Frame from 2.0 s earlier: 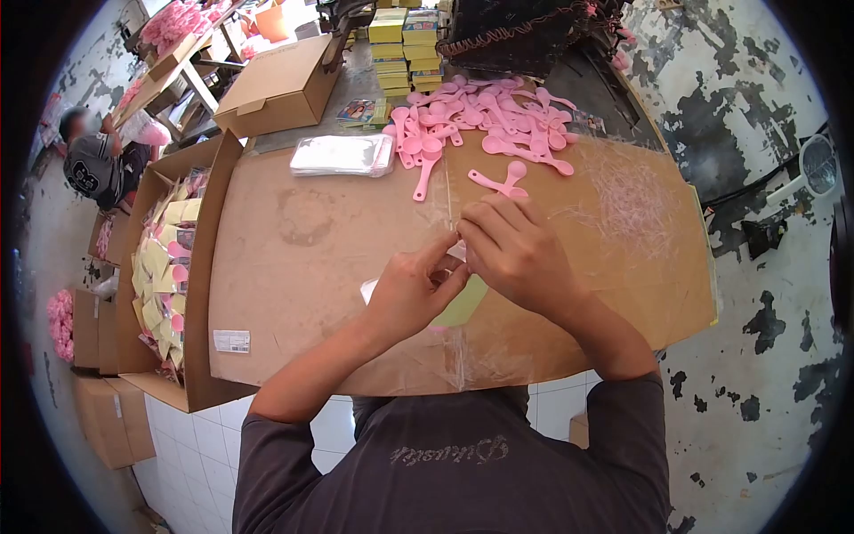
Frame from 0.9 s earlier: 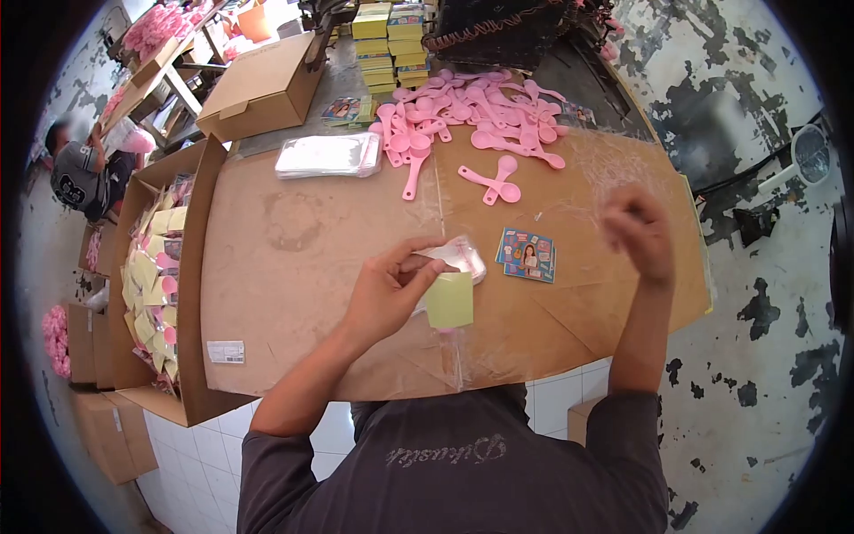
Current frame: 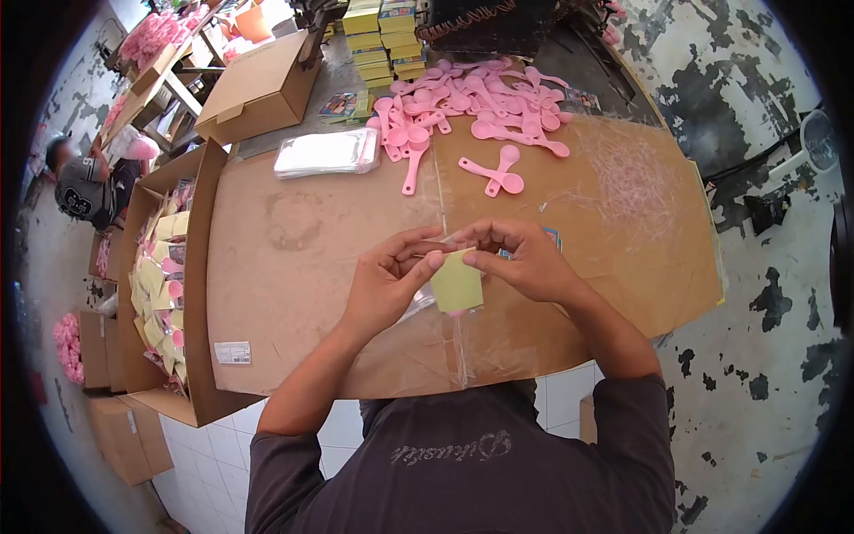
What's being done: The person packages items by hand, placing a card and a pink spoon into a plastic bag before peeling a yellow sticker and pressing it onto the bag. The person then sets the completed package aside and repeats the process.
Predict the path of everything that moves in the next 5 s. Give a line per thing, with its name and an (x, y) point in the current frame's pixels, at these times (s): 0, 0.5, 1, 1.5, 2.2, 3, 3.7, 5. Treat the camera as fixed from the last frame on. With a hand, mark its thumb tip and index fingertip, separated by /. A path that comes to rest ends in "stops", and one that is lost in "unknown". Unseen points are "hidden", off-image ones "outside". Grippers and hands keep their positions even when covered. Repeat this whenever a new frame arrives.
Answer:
picture card with yellow back: (551, 240) (551, 240) (551, 240) (551, 240) (533, 248) (486, 276) (481, 275) (417, 285)
left hand: (436, 254)/(439, 232) (433, 255)/(444, 241) (436, 258)/(445, 244) (429, 250)/(439, 232) (176, 291)/(194, 246) (429, 248)/(429, 238) (408, 237)/(412, 223) (428, 259)/(426, 231)
right hand: (466, 259)/(456, 241) (484, 244)/(471, 240) (483, 253)/(475, 245) (479, 274)/(466, 245) (544, 247)/(545, 224) (498, 270)/(487, 256) (499, 269)/(484, 246) (493, 181)/(485, 163)

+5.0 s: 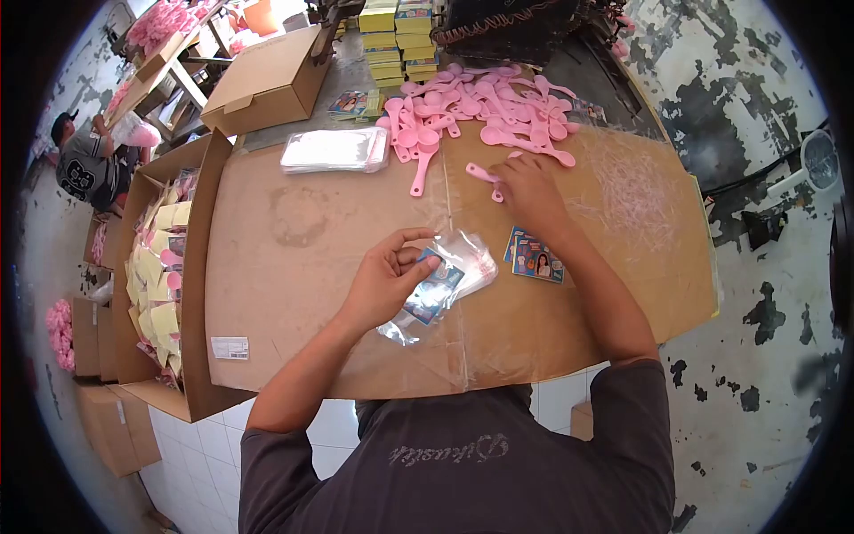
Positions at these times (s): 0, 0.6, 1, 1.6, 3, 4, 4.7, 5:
picture card with yellow back: (432, 287) (434, 300) (436, 298) (419, 321) (457, 319) (454, 304) (464, 293) (469, 290)
clear plastic bag: (424, 294) (431, 296) (433, 295) (424, 306) (458, 303) (453, 296) (462, 285) (465, 285)
pink plastic spoon: (492, 179) (457, 226) (462, 228) (418, 310) hidden (453, 271) hidden hidden
left hand: (436, 262)/(435, 234) (439, 263)/(445, 245) (438, 258)/(447, 249) (437, 263)/(451, 260) (471, 279)/(468, 239) (444, 258)/(448, 257) (433, 264)/(449, 251) (435, 264)/(450, 255)
right hand: (501, 187)/(494, 169) (463, 223)/(464, 174) (467, 227)/(475, 176) (462, 252)/(451, 240) (481, 232)/(479, 218) (470, 276)/(459, 250) (486, 255)/(474, 247) (493, 257)/(480, 250)

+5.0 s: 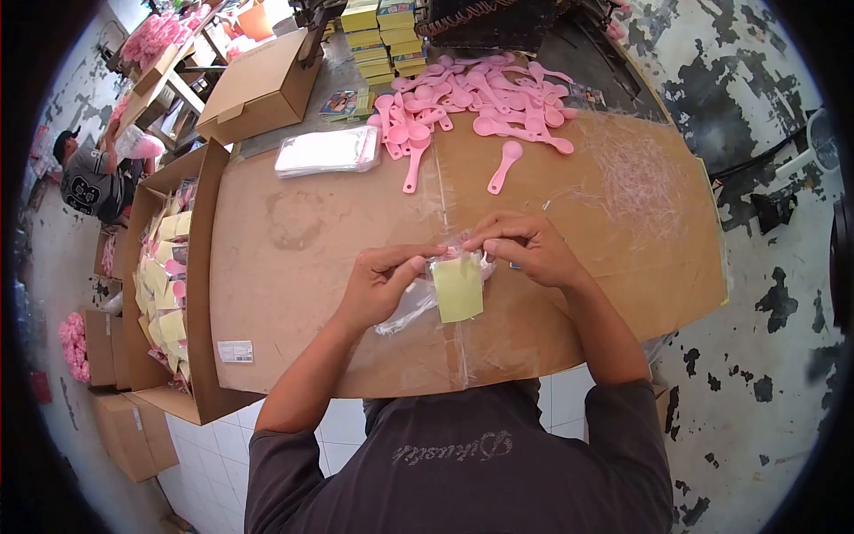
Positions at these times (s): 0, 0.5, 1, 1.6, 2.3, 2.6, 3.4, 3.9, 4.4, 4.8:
picture card with yellow back: (458, 288) (459, 286) (390, 292) hidden hidden hidden hidden hidden hidden hidden
clear plastic bag: (458, 282) (459, 280) (386, 287) hidden hidden hidden hidden hidden hidden hidden
picture card with yellow back: (537, 256) (537, 256) (537, 256) (537, 253) (486, 271) (483, 276) (471, 263) (423, 266) (403, 277) (401, 285)
clear plastic bag: hidden hidden (447, 272) (434, 282) (424, 287) (423, 290) (420, 295) (422, 287) stops
pink plastic spoon: (504, 167) (504, 167) (504, 167) (504, 167) (504, 167) (504, 167) (504, 167) (504, 167) (504, 167) (489, 205)
left hand: (426, 262)/(441, 252) (429, 257)/(441, 245) (351, 284)/(355, 259) (432, 251)/(426, 231) (424, 244)/(422, 228) (435, 249)/(431, 227) (439, 263)/(438, 230) (432, 256)/(424, 215) (430, 263)/(426, 223) (431, 261)/(428, 225)
right hand: (485, 253)/(471, 245) (474, 265)/(461, 234) (506, 259)/(500, 228) (543, 242)/(547, 230) (491, 263)/(484, 252) (489, 267)/(483, 255) (487, 245)/(479, 224) (468, 251)/(465, 237) (484, 214)/(473, 203) (484, 190)/(474, 165)

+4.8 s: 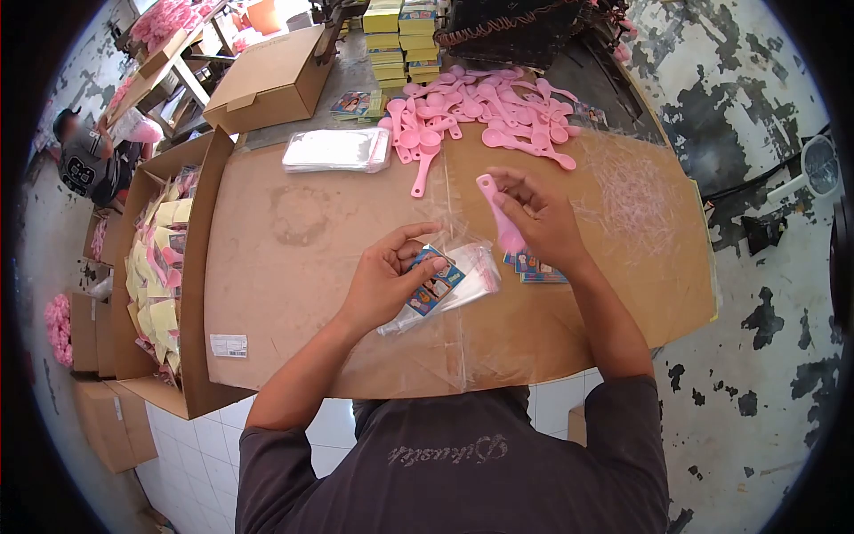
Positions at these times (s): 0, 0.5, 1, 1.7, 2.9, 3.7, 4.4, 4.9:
picture card with yellow back: (431, 282) (435, 299) (427, 321) hidden (457, 312) (453, 296) (467, 284) (469, 287)
clear plastic bag: (424, 287) (435, 294) (435, 301) (452, 289) (461, 297) (452, 288) (467, 278) (469, 279)
pink plastic spoon: (500, 214) (467, 231) (426, 309) (455, 286) hidden hidden (466, 253) (467, 252)
left hand: (441, 264)/(438, 229) (443, 266)/(447, 248) (447, 267)/(454, 259) (428, 256)/(455, 230) (474, 267)/(471, 225) (447, 253)/(452, 250) (442, 255)/(451, 243) (434, 257)/(444, 246)
right hand: (496, 199)/(487, 174) (485, 215)/(484, 182) (478, 244)/(461, 224) (495, 246)/(487, 239) (485, 223)/(484, 205) (598, 206)/(597, 180) (483, 247)/(475, 240) (494, 251)/(479, 245)

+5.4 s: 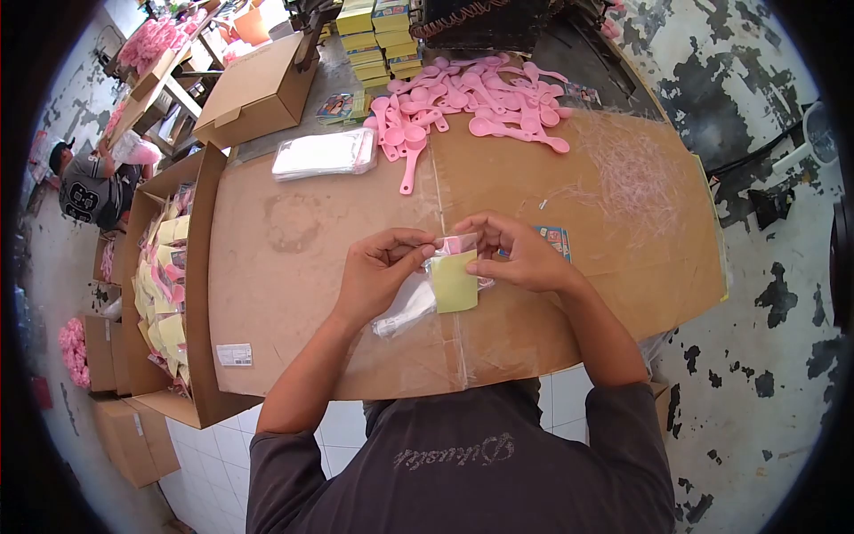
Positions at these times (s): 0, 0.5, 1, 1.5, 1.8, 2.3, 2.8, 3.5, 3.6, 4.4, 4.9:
picture card with yellow back: (455, 282) (380, 294) hidden hidden hidden hidden hidden hidden hidden hidden hidden
clear plastic bag: (455, 275) (375, 287) hidden hidden hidden hidden hidden hidden hidden hidden hidden
pink plastic spoon: (452, 247) (352, 252) hidden hidden hidden hidden hidden hidden hidden hidden hidden
picture card with yellow back: (550, 242) (550, 242) (530, 255) (522, 240) (473, 242) (424, 261) (409, 266) (400, 249) (403, 249) (404, 288) (413, 284)
clear plastic bag: hidden (434, 284) (434, 284) (429, 287) (415, 295) (416, 292) (406, 279) (402, 267) (403, 269) (405, 289) (408, 288)
pile of pink plastic spoons: (470, 100) (470, 100) (470, 100) (470, 100) (470, 100) (470, 100) (470, 100) (464, 104) (457, 105) (432, 133) (432, 133)
left hand: (427, 251)/(431, 236) (345, 292)/(340, 260) (389, 269)/(384, 232) (433, 249)/(430, 232) (439, 256)/(432, 221) (436, 256)/(432, 222) (422, 241)/(418, 213) (424, 252)/(426, 225) stops
right hand: (470, 267)/(459, 233) (536, 242)/(527, 214) (546, 244)/(548, 225) (543, 234)/(543, 220) (504, 228)/(499, 212) (464, 249)/(458, 229) (506, 141)/(506, 118) (508, 88)/(510, 78) (492, 101)/(500, 86) (559, 141)/(551, 135) (671, 168)/(669, 162)

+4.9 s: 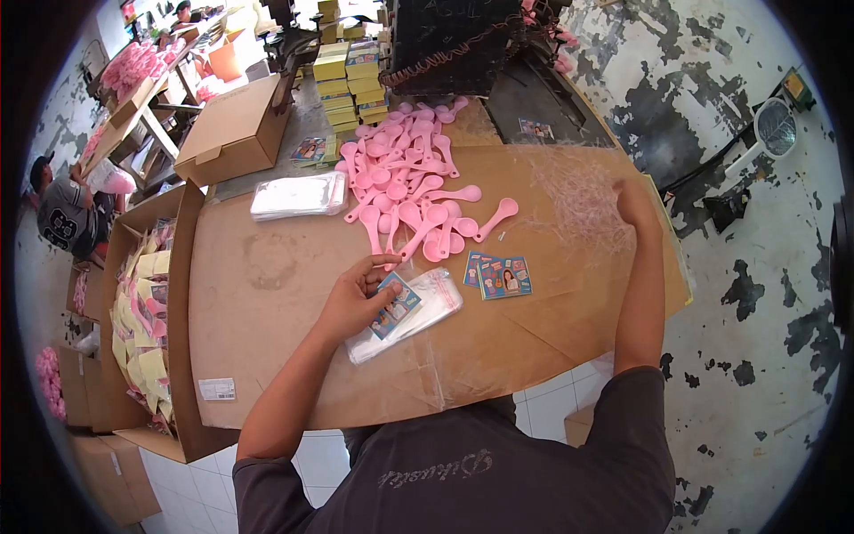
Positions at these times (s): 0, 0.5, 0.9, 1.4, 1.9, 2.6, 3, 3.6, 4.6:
picture card with yellow back: (392, 306) (400, 306) (414, 310) (414, 312) (401, 339) (431, 290) (433, 297) (423, 311) (414, 309)
clear plastic bag: (386, 314) (393, 317) (410, 314) (410, 319) (398, 330) (423, 293) (428, 295) (423, 304) (412, 303)
pink plastic spoon: (496, 219) (487, 224) (454, 244) (418, 274) (401, 325) (413, 315) (425, 320) hidden hidden
left hand: (399, 289)/(399, 260) (403, 290)/(405, 259) (416, 291)/(417, 260) (407, 284)/(412, 269) (411, 293)/(417, 268) (425, 268)/(428, 235) (425, 266)/(435, 250) (423, 269)/(430, 244) (403, 266)/(407, 250)
right hand: (621, 190)/(619, 184) (500, 222)/(488, 216) (462, 234)/(458, 193) (436, 255)/(428, 231) (424, 286)/(414, 288) (441, 241)/(438, 231) (441, 248)/(434, 240) (444, 243)/(441, 229) (593, 180)/(594, 161)

